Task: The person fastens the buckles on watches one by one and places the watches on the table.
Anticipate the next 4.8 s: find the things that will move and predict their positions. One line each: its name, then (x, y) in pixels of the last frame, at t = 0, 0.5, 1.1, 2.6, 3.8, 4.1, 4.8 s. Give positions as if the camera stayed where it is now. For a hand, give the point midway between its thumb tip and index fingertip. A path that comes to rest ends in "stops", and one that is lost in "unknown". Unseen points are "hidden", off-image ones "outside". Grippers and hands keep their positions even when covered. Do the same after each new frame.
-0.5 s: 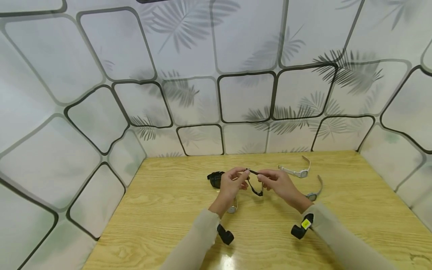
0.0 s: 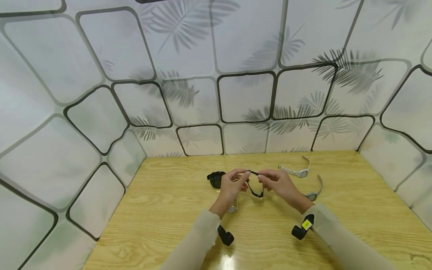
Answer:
small black wristwatch: (259, 195) (258, 195) (257, 196) (255, 196) (251, 189) stops
left hand: (249, 171) (251, 174) (250, 174) (252, 178) (256, 177) stops
right hand: (257, 175) (255, 176) (255, 177) (254, 183) (251, 170) (251, 170) (258, 166)

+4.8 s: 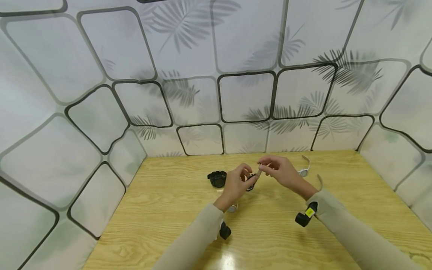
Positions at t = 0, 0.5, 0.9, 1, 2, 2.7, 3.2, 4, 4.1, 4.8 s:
right hand: (258, 165) (259, 164) (259, 165) (259, 167) (259, 168) (259, 175) (258, 177) (259, 179) (259, 178) (259, 174)

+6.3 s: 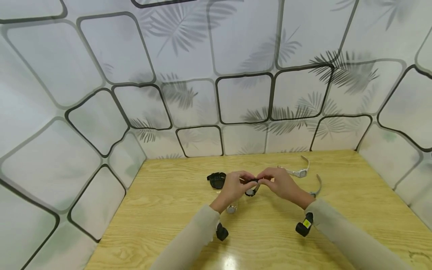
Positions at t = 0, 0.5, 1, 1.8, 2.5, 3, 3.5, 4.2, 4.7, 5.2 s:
small black wristwatch: (251, 192) (251, 191) (254, 194) (254, 188) (255, 187) (257, 187) (255, 187) (253, 183) (250, 181) (249, 180)
left hand: (256, 180) (255, 176) (255, 178) (252, 171) (254, 172) (255, 180) (253, 180) (251, 176) stops

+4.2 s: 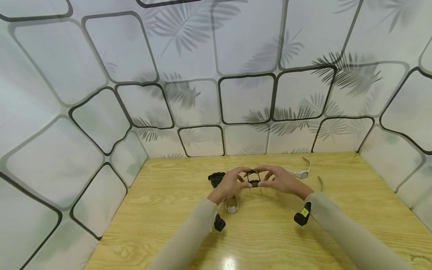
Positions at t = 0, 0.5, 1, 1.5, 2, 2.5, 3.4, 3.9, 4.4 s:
left hand: (252, 177) (250, 176) (249, 176) (249, 177) (249, 177) (250, 175) (268, 167) (281, 176) (296, 186)
right hand: (256, 176) (252, 175) (251, 175) (252, 175) (252, 176) (254, 172) (288, 167) (302, 170) (315, 177)

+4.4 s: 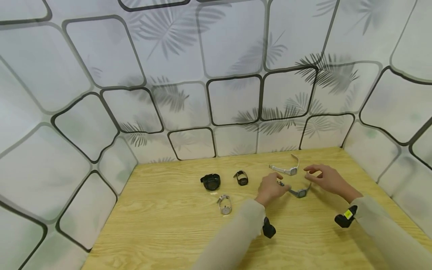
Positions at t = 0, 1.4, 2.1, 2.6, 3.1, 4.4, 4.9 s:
gray-blue wristwatch: (302, 194) (300, 192) (299, 192) (298, 191) (296, 189) (294, 187) (294, 191)
left hand: (286, 183) (291, 190) (291, 191) (290, 189) (286, 186) (284, 178) (285, 179)
right hand: (303, 173) (306, 186) (305, 186) (305, 184) (303, 182) (299, 180) (299, 175)

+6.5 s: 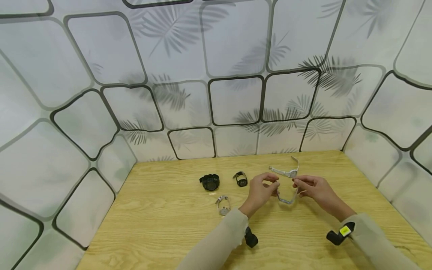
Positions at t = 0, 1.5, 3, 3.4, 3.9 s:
gray-blue wristwatch: (287, 202) (284, 200) (272, 196) (273, 197) (274, 200)
left hand: (280, 181) (271, 174) (272, 185) stops
right hand: (294, 180) (292, 181) (275, 184) stops

